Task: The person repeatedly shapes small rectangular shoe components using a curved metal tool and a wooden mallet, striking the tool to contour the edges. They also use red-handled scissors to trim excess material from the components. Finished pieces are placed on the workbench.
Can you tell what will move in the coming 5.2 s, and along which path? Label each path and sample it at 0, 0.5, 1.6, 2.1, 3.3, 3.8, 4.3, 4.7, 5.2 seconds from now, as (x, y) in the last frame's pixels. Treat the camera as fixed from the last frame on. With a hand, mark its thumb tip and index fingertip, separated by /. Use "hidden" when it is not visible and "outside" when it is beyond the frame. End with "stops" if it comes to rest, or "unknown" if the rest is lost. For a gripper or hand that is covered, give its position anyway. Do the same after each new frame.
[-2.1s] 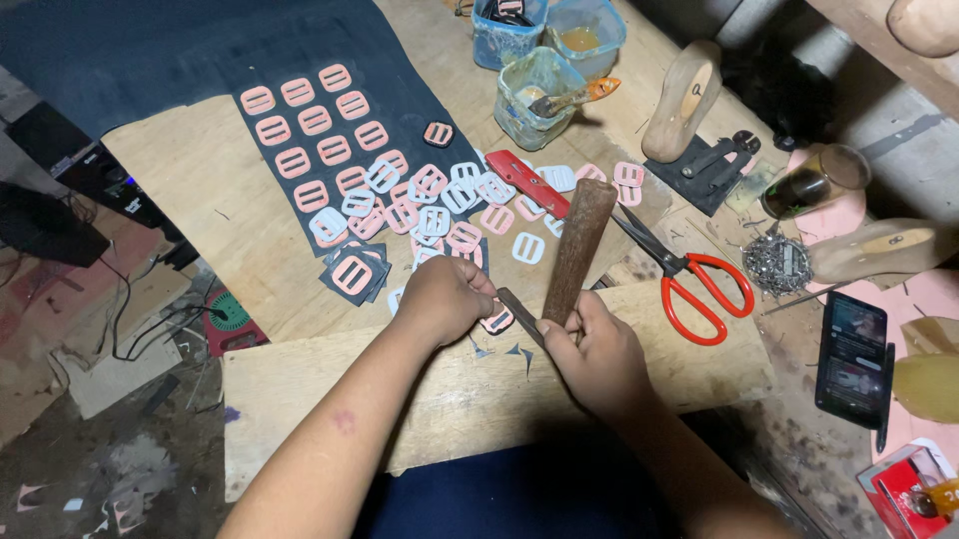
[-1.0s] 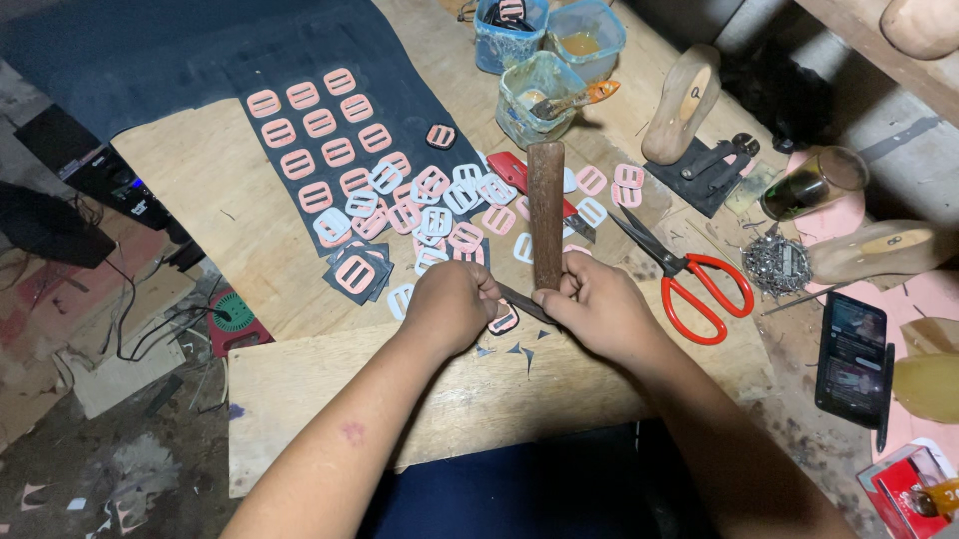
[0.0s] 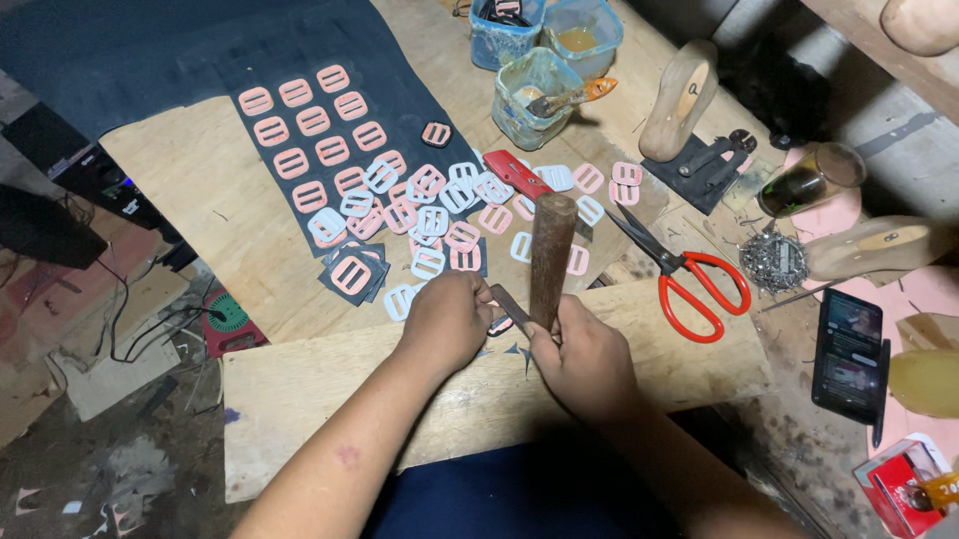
wooden-handled cobbler's hammer: (547, 277) (558, 262) (559, 267) (564, 269) (569, 279) (617, 283) (594, 275) (582, 263) (597, 285)
left hand: (493, 309)/(482, 305) (498, 309)/(498, 304) (488, 312)/(496, 308) (491, 318)/(492, 311) (492, 319)/(486, 309) (505, 320)/(511, 300) (505, 313)/(498, 306) stops
right hand: (534, 325)/(552, 317) (552, 320)/(559, 301) (551, 327)/(565, 312) (557, 329)/(569, 309) (551, 341)/(575, 338) (573, 327)/(575, 313) (560, 327)/(564, 321) (556, 320)/(563, 317) (562, 336)/(567, 332)

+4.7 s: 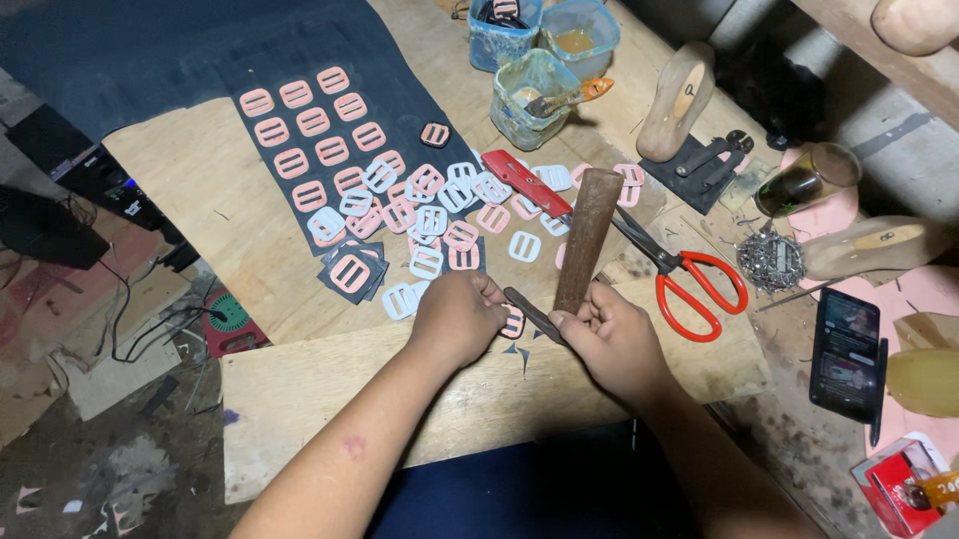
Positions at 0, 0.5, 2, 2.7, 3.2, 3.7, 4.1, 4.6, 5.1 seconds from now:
wooden-handled cobbler's hammer: (580, 262) (595, 285) (561, 267) (577, 268) (544, 253) (539, 252) (542, 260) (532, 273) (542, 274)
right hand: (554, 319)/(561, 316) (560, 336)/(565, 332) (546, 322)/(559, 308) (553, 325)/(578, 332) (548, 313)/(567, 304) (542, 307)/(570, 301) (556, 317)/(579, 310) (553, 324)/(573, 306) (566, 327)/(585, 311)

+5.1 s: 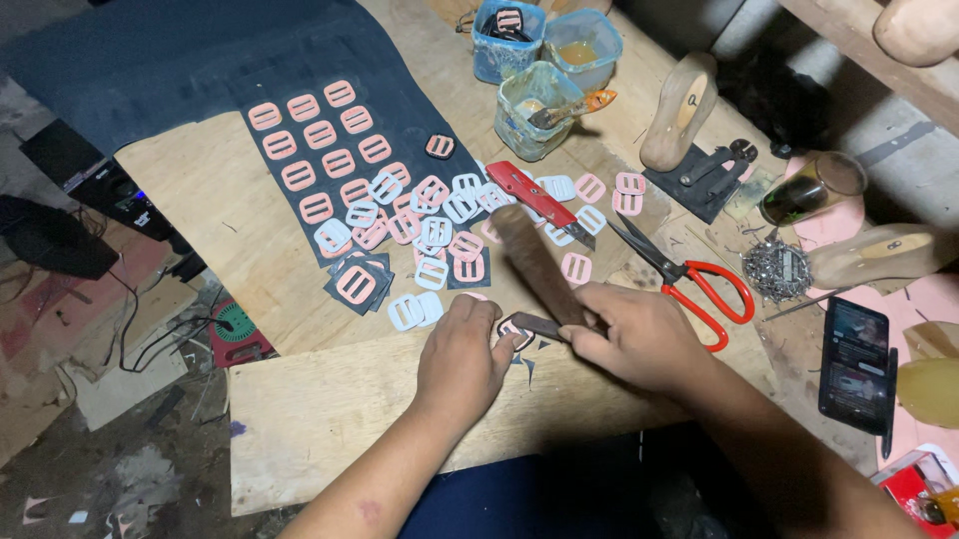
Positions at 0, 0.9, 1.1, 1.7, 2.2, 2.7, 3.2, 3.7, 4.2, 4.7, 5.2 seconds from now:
wooden-handled cobbler's hammer: (547, 284) (614, 382) (614, 372) (579, 347) (604, 371) (588, 359) (579, 377) (585, 375) stops
left hand: (517, 339)/(497, 319) (518, 359)/(515, 337) (520, 360)/(518, 339) (519, 363)/(517, 351) (524, 364)/(514, 347) (513, 365)/(512, 348) (520, 362)/(511, 353) (517, 355)/(509, 339) (523, 358)/(507, 342) (505, 357)/(508, 339) (515, 355)/(513, 339)
right hand: (571, 338)/(590, 321) (618, 410)/(617, 351) (601, 386)/(593, 373) (557, 351)/(551, 341) (603, 347)/(578, 341) (571, 352)/(559, 345) (560, 357)/(547, 357) (579, 342)/(559, 344) (570, 350)/(555, 357) (570, 355)/(558, 357) (566, 364)/(559, 364)

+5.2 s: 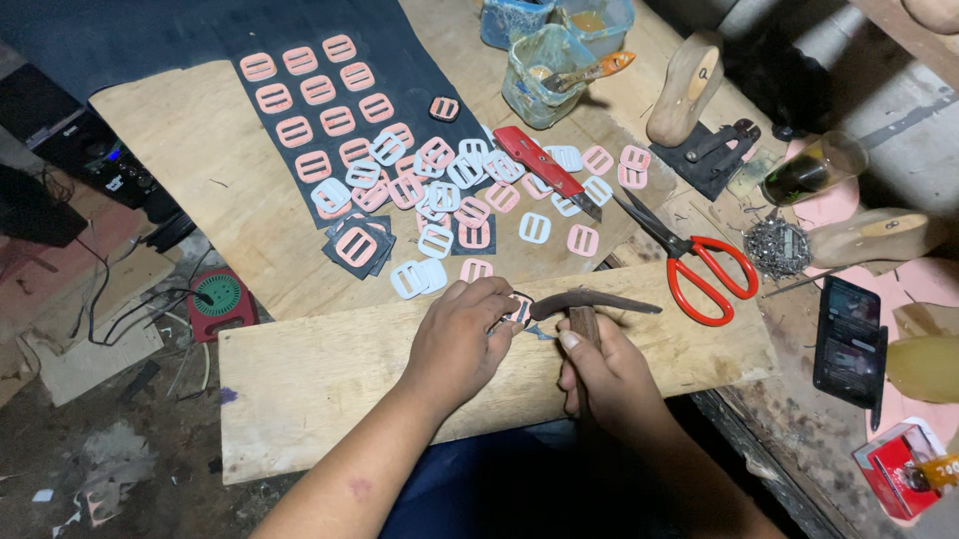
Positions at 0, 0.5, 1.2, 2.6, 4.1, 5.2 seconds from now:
wooden-handled cobbler's hammer: (586, 353) (579, 352) (573, 350) (596, 343) (568, 337) (565, 341)
pink buckle with rounded dark backing: (517, 308) (516, 308) (515, 305) (506, 297) (507, 313) (494, 305)
left hand: (517, 326)/(514, 311) (517, 327)/(515, 313) (515, 328)/(512, 317) (504, 319)/(500, 304) (504, 330)/(506, 315) (478, 311)/(482, 297)
right hand: (566, 338)/(558, 338) (558, 337)/(550, 339) (552, 347)/(547, 351) (587, 312)/(576, 304) (539, 343)/(547, 343) (543, 359)/(548, 312)

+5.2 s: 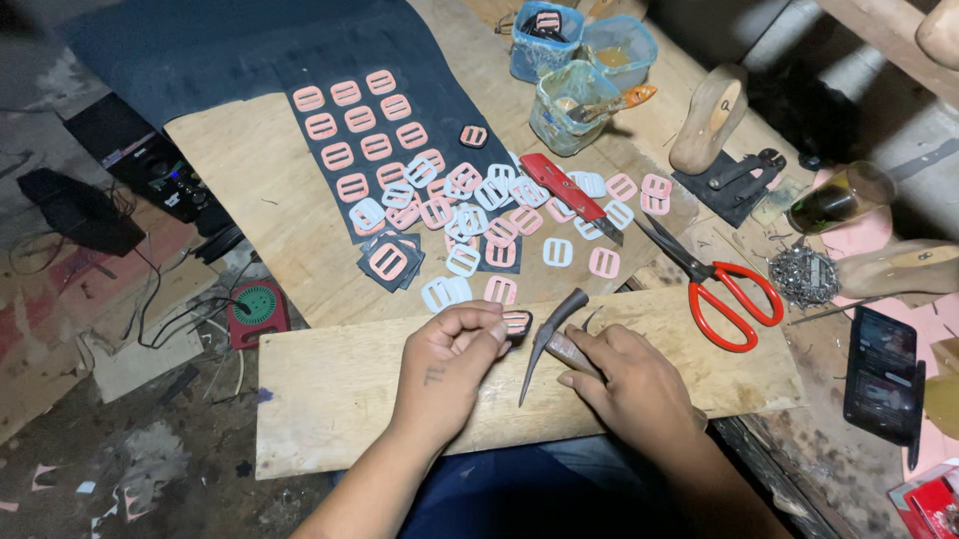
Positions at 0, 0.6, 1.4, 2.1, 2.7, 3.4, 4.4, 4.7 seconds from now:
pink buckle with rounded dark backing: (514, 323) (554, 358) (550, 368) (553, 370) (551, 394) (564, 258) (555, 246) (559, 237)
left hand: (499, 329)/(503, 315) (524, 354)/(540, 345) (535, 380)/(538, 365) (519, 371)/(520, 342) (541, 399)/(549, 379) (500, 332)/(497, 321) (497, 338)/(496, 331) (476, 302)/(475, 293)
right hand: (562, 379)/(568, 333) (571, 364)/(561, 351) (565, 385)/(563, 362) (579, 383)/(568, 365) (564, 381)/(551, 378) (572, 265)/(577, 250) (562, 277)/(566, 241) (556, 276)/(567, 233)

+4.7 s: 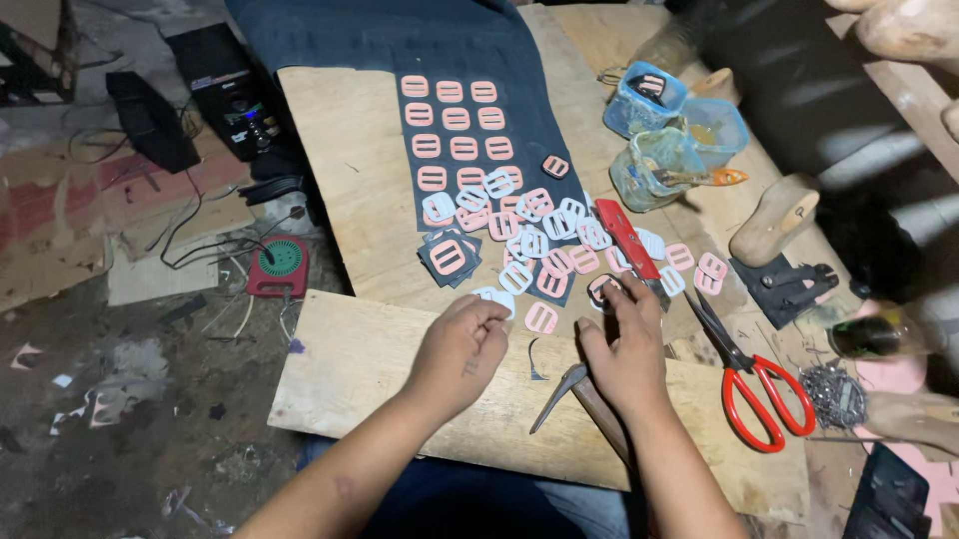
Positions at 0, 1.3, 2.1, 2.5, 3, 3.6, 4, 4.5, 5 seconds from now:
red-handled scissors: (737, 361) (727, 364) (655, 422) (555, 453) (559, 456) (572, 462) (572, 468) (566, 458) (573, 463)
pink buckle on dark square: (447, 258) (478, 337) (526, 377) (523, 398) (528, 401) (523, 396) (519, 399) (525, 382) (529, 401)
left hand: (505, 327)/(506, 318) (484, 334)/(484, 322) (519, 371)/(534, 365) (517, 387)/(532, 390) (523, 392)/(535, 399) (522, 394)/(530, 404) (514, 400)/(519, 411) (521, 378)/(533, 370) (528, 393)/(535, 394)
right hand: (584, 324)/(607, 288) (722, 405)/(757, 386) (646, 484)/(629, 447) (549, 495)/(528, 457) (554, 498)/(533, 459) (571, 508)/(566, 483) (572, 514)/(570, 498) (555, 496)/(551, 468) (568, 494)/(556, 478)

